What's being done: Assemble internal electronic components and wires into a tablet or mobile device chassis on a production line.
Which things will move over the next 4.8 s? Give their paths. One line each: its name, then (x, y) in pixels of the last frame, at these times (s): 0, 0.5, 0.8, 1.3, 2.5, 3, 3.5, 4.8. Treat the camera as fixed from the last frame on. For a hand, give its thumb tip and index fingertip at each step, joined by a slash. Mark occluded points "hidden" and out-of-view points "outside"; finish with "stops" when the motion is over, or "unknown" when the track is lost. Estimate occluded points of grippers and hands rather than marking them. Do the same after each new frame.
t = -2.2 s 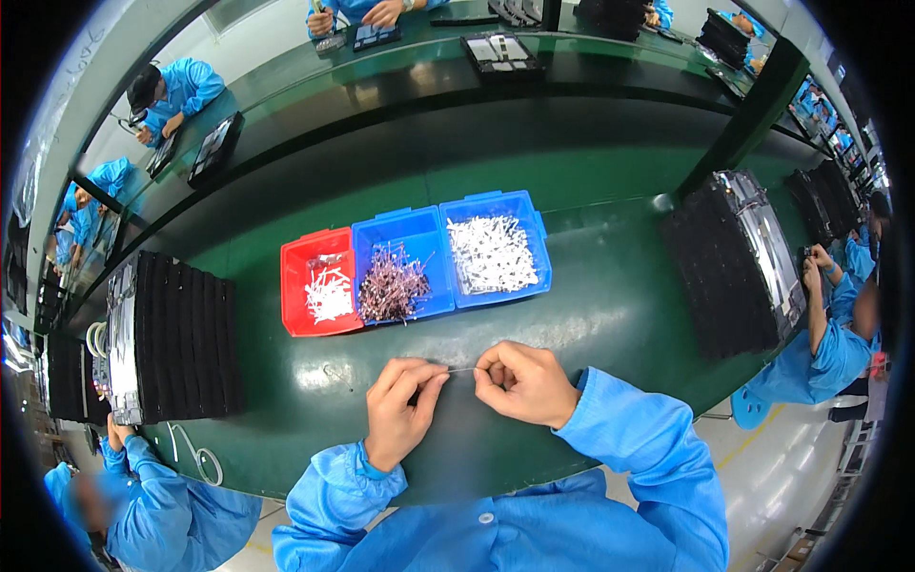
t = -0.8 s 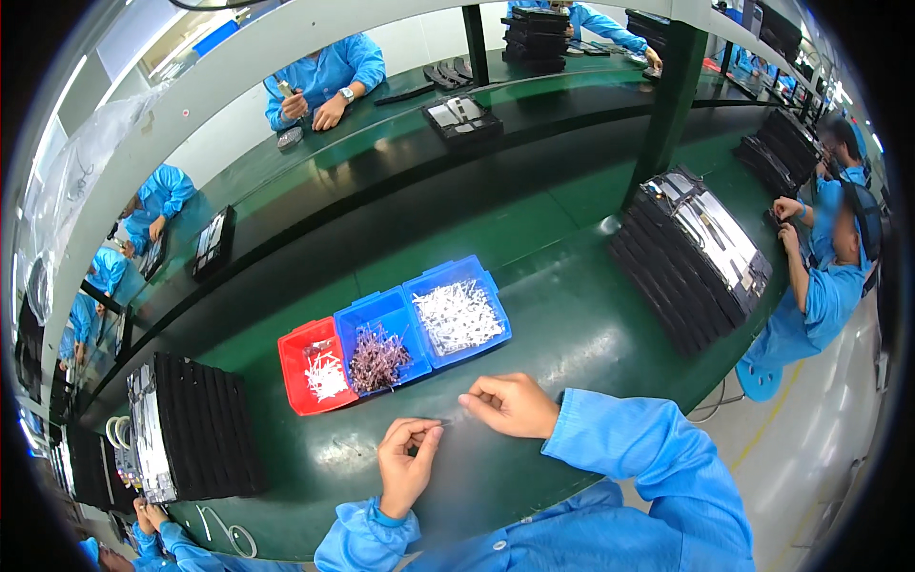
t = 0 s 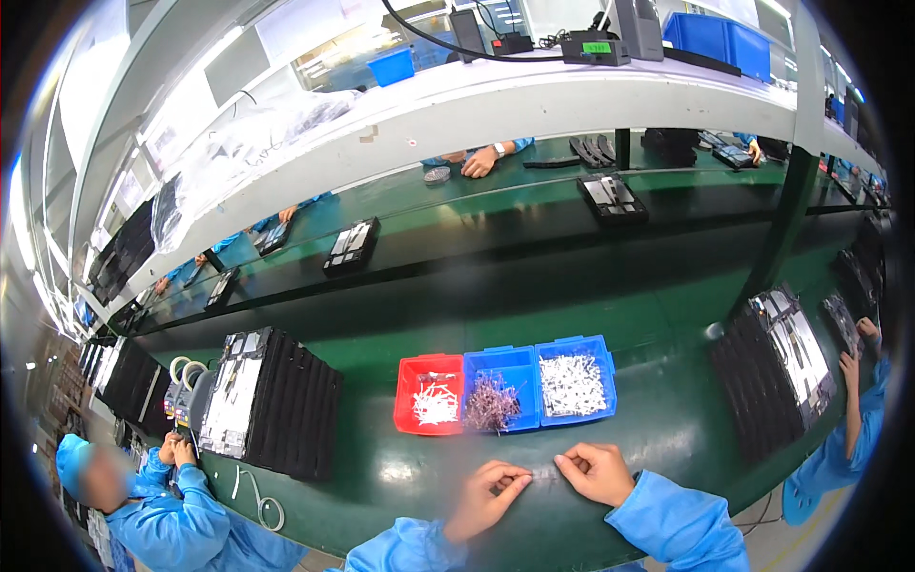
clear plastic bag of parts: (293, 122) (293, 122) (293, 122) (313, 114) (376, 85) stops
clear plastic bag with tape roll: (174, 212) (174, 212) (174, 212) (174, 212) (174, 212) (209, 187) (170, 194) (167, 237)
left hand: (527, 479)/(527, 472) (489, 469)/(486, 462) (277, 251)/(248, 221) (329, 131)/(290, 124) (481, 202)/(468, 159) (209, 196)/(184, 189) (148, 205)/(151, 212) (476, 458)/(479, 457)

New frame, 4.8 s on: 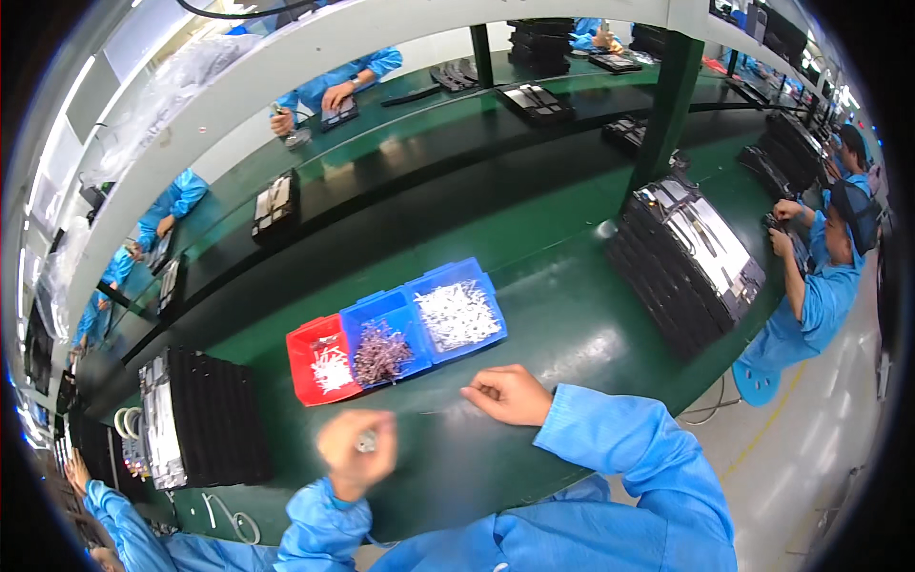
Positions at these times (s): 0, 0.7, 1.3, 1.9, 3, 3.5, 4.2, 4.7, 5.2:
tablet chassis in black foam tray: (640, 140) (640, 140) (640, 140) (640, 140) (640, 140) (640, 140) (640, 140) (572, 171) (556, 268)
left hand: (380, 418)/(380, 416) (440, 423)/(435, 405) (427, 422)/(428, 413) (450, 434)/(450, 424) (453, 435)/(451, 428) (446, 427)/(443, 420) (455, 429)/(452, 424) stops
right hand: (467, 392)/(479, 394) (489, 372)/(494, 378) (486, 378)/(493, 382) (466, 433)/(463, 425) (467, 434)/(468, 428) (475, 421)/(478, 416) (579, 208)/(617, 201) (583, 195)/(580, 199) (566, 326)/(549, 326)

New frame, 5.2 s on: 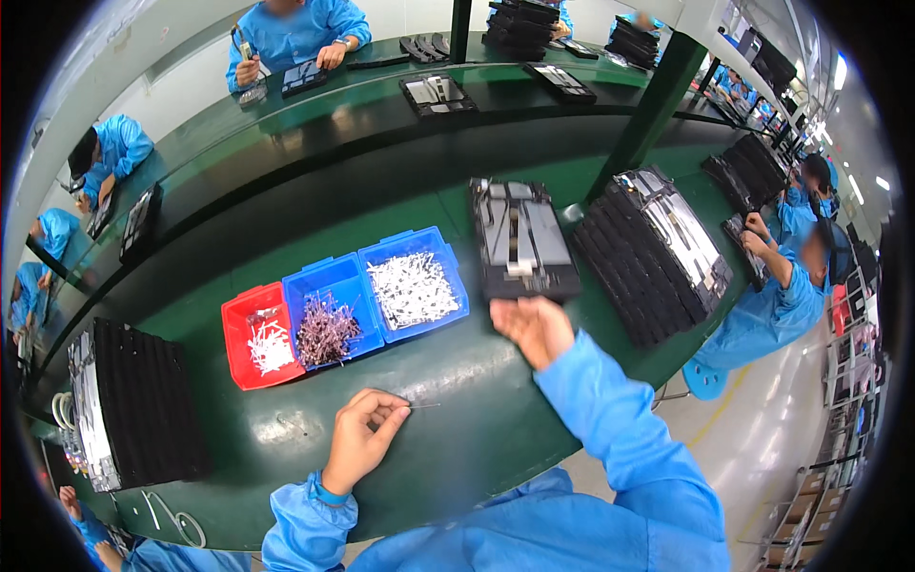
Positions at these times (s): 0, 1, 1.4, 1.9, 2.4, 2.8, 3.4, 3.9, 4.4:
thin antenna wire: (422, 406) (493, 422) (432, 460) (412, 449) (407, 439) stops
tablet chassis in black foam tray: (520, 239) (497, 423) (458, 448) stops
left hand: (407, 409)/(404, 404) (487, 430)/(485, 422) (424, 466)/(421, 460) (402, 451)/(399, 446) (391, 450)/(381, 426) (393, 436)/(391, 429) (392, 435)/(390, 435) stops
right hand: (525, 302)/(506, 301) (511, 357)/(514, 333) (466, 378)/(474, 352) (423, 454)/(417, 443) (423, 434)/(418, 428) (421, 433)/(418, 428) (417, 439)/(419, 432) stops

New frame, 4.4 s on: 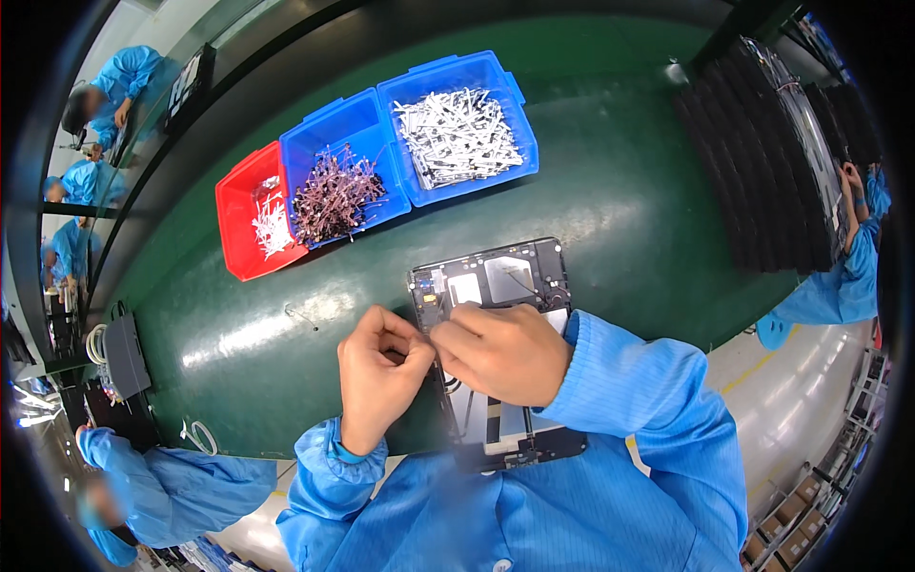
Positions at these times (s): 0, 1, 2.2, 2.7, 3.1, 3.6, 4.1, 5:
tablet chassis in black foam tray: (497, 357) (497, 357) (497, 357) (497, 357) (497, 357) (497, 357) (497, 357) (436, 368)
small white strip component: hidden hidden hidden hidden hidden (420, 317) (478, 282) (542, 344)
left hand: (419, 340)/(409, 338) (407, 340)/(407, 336) (437, 333)/(424, 325) (424, 313)/(415, 312) (407, 301)/(407, 294) (397, 305)/(409, 306) (256, 259)/(251, 249) (439, 420)/(435, 389)
right hand: (447, 350)/(453, 342) (447, 349)/(457, 346) (462, 312)/(468, 305) (474, 160)/(476, 155) (449, 247)/(452, 242) (434, 325)/(434, 318) (481, 288)/(479, 270) (553, 342)/(557, 331)

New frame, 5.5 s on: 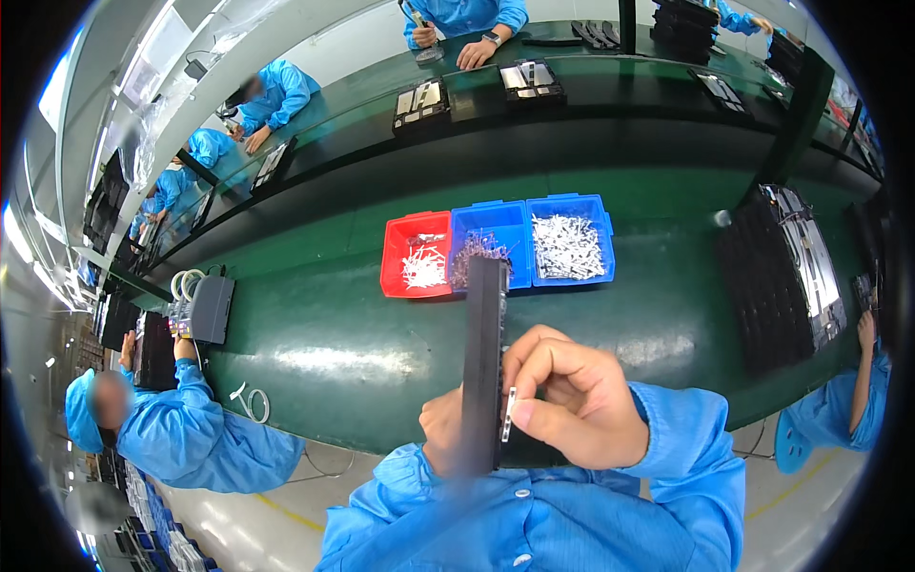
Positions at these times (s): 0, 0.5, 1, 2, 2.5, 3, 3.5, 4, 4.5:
tablet chassis in black foam tray: (485, 365) (474, 362) (476, 361) (485, 360) (487, 358) (503, 360) (504, 358) (504, 361) (522, 383)
small white strip component: (509, 415) (496, 409) (497, 411) (505, 410) (504, 407) (529, 409) (526, 407) (535, 397) hidden
left hand: (499, 404)/(496, 395) (499, 406)/(490, 400) (497, 409)/(489, 403) (497, 404)/(492, 378) (498, 397)/(491, 365) (511, 399)/(487, 355) (505, 395)/(485, 356) (511, 398)/(489, 356) (503, 428)/(499, 378)
right hand: (510, 415)/(517, 409) (501, 410)/(508, 406) (500, 412)/(506, 407) (508, 409)/(521, 408) (511, 399)/(512, 392) (525, 393)/(532, 357) (529, 396)/(534, 356) (531, 420)/(529, 356) (604, 381)/(588, 334)

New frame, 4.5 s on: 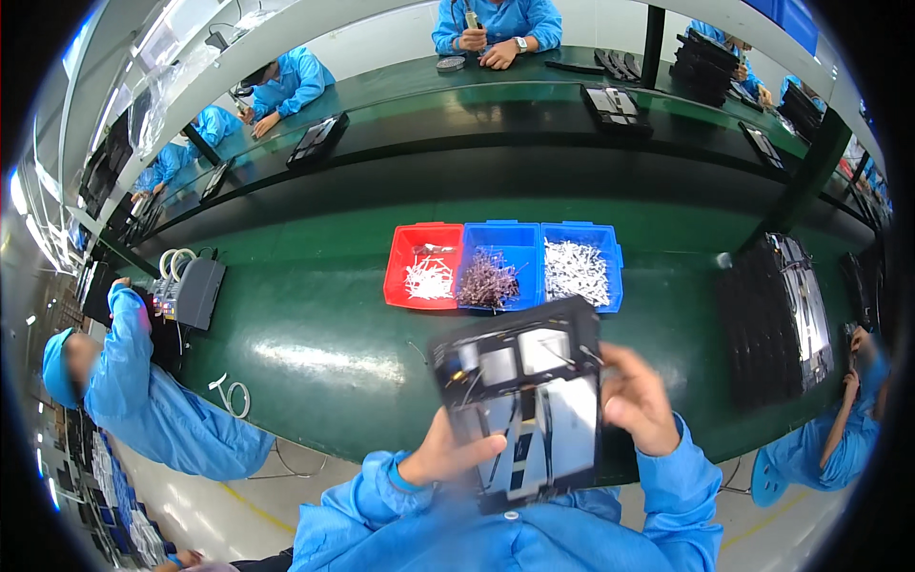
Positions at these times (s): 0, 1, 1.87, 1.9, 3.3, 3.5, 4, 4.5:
tablet chassis in black foam tray: (520, 403) (515, 446) (547, 438) (559, 437) (799, 292) (795, 293) (797, 283) (802, 280)
left hand: (497, 446)/(496, 396) (508, 392)/(528, 377) (514, 409)/(516, 369) (522, 417)/(523, 373) (529, 408)/(535, 399) stops
right hand: (608, 407)/(592, 359) (530, 466)/(506, 458) (578, 455)/(578, 433) (591, 453)/(598, 428) (821, 281)/(814, 271) (821, 291)/(829, 273) (792, 342)/(822, 274) (797, 344)/(825, 280)

